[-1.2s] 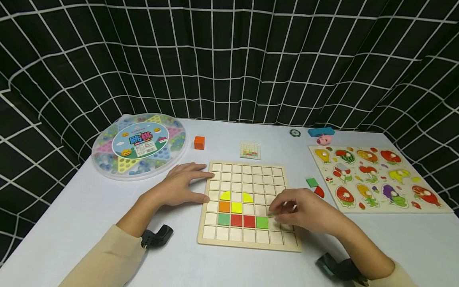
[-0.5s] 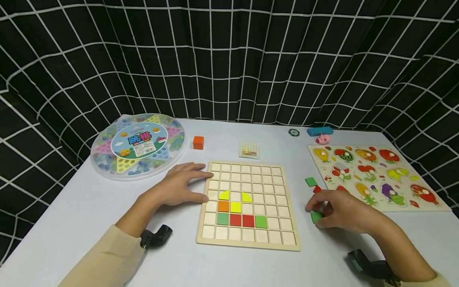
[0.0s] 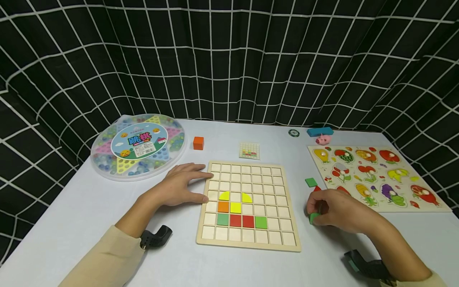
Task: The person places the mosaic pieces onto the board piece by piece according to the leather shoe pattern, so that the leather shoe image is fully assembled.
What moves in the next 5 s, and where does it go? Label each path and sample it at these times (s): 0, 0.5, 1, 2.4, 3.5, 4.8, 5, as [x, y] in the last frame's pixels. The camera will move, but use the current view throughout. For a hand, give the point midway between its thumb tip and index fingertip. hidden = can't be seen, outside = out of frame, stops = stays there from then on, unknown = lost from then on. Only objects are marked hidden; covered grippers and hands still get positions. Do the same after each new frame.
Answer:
green square mosaic tile: [314, 218] [283, 217] [273, 223] stops
green square mosaic tile: [311, 183] [311, 183] [311, 183] [311, 183] [261, 197] [248, 209] [248, 209]
right hand: [315, 220] [287, 215] [275, 222] [312, 184] [263, 193] [298, 206] [316, 212]

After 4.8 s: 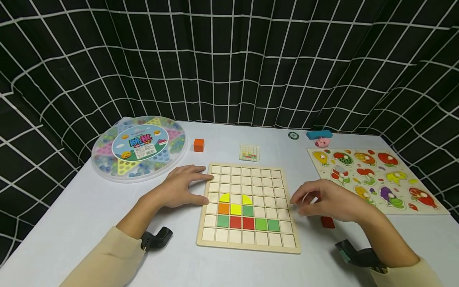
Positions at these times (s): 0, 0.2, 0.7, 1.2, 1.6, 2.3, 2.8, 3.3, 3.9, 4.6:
red square mosaic tile: [328, 222] [328, 222] [326, 219] [293, 205] [262, 209] [260, 212] stops
red quarter-circle mosaic tile: [318, 194] [318, 194] [318, 194] [318, 194] [318, 194] [318, 194] [318, 194] [313, 191] [307, 188] [271, 211]
right hand: [298, 208] [315, 214] [326, 221] [297, 205] [267, 207] [267, 202] [310, 183] [317, 194] [306, 193] [273, 209]

